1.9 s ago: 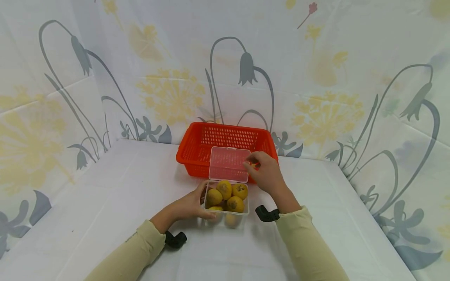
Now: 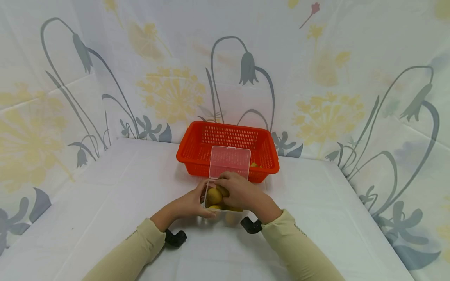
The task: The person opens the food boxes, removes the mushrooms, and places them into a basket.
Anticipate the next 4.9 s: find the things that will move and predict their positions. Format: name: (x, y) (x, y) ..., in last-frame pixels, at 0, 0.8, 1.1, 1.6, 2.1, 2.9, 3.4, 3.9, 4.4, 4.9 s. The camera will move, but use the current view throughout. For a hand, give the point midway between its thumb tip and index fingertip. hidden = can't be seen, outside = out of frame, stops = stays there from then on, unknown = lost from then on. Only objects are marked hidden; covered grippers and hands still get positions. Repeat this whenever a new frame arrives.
yellow mushroom: (223, 190) (223, 183) (224, 179) (226, 171) (227, 161) (239, 142) (245, 140) (251, 140) (254, 143) (250, 151)
right hand: (220, 193) (221, 185) (222, 181) (225, 172) (230, 160) (247, 141) (254, 138) (261, 138) (261, 141) (254, 148)

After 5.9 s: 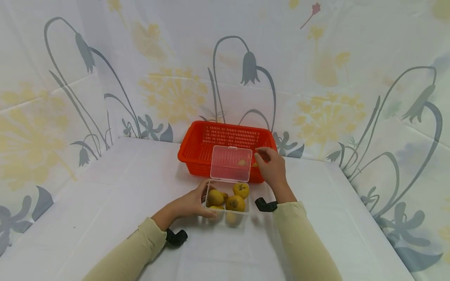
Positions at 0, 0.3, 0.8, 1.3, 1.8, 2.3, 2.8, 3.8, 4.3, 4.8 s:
yellow mushroom: (241, 190) (241, 190) (241, 190) (241, 190) (241, 190) (238, 189) (237, 188) (237, 176) (242, 162) (249, 151)
right hand: (257, 151) (259, 153) (250, 160) (239, 174) (235, 185) (236, 191) (235, 189) (242, 175) (251, 161) (259, 152)

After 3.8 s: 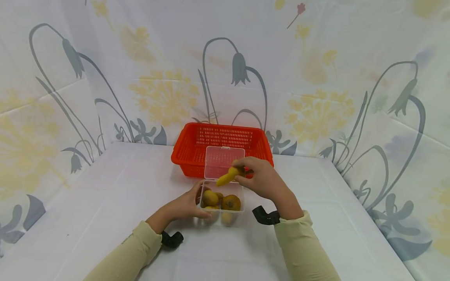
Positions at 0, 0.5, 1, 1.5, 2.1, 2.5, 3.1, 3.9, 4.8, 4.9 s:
yellow mushroom: (230, 175) (235, 161) (241, 150) (249, 144) (254, 149) (256, 153) (257, 157) (254, 161) stops
right hand: (235, 174) (244, 160) (251, 150) (259, 146) (262, 151) (262, 153) (260, 157) (258, 160) (240, 163) (237, 165)

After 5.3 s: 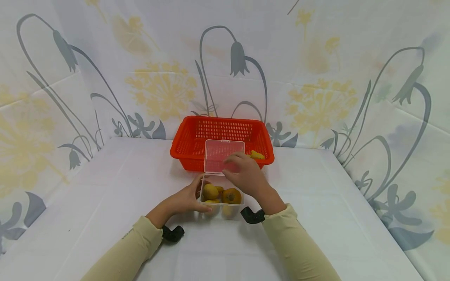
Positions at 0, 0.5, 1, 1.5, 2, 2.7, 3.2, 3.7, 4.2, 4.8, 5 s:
yellow mushroom: (210, 192) (210, 192) (210, 192) (210, 190) (216, 189) (220, 184) (221, 172) (226, 160) (233, 146) (243, 134) (245, 133)
right hand: (225, 168) (212, 178) (207, 188) (208, 193) (214, 189) (220, 185) (227, 175) (234, 165) (242, 152) (251, 138) (253, 136)

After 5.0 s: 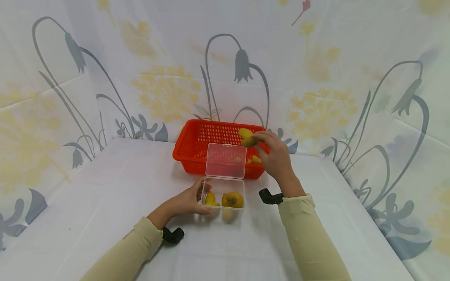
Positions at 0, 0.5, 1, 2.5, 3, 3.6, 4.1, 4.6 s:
yellow mushroom: (247, 137) (249, 139) (251, 144) (232, 159) stops
right hand: (255, 140) (257, 139) (257, 146) (251, 153) (246, 159) (237, 171) (232, 182) (229, 190)

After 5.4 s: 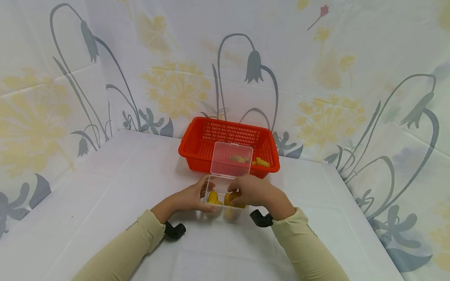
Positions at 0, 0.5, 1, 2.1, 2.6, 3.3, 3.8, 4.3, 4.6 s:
yellow mushroom: (234, 200) (234, 199) (233, 195) (231, 184) (231, 168) (240, 148) (248, 137) (253, 135) (254, 136)
right hand: (231, 200) (231, 202) (231, 200) (233, 186) (237, 173) (246, 154) (254, 143) (259, 138) (259, 138)

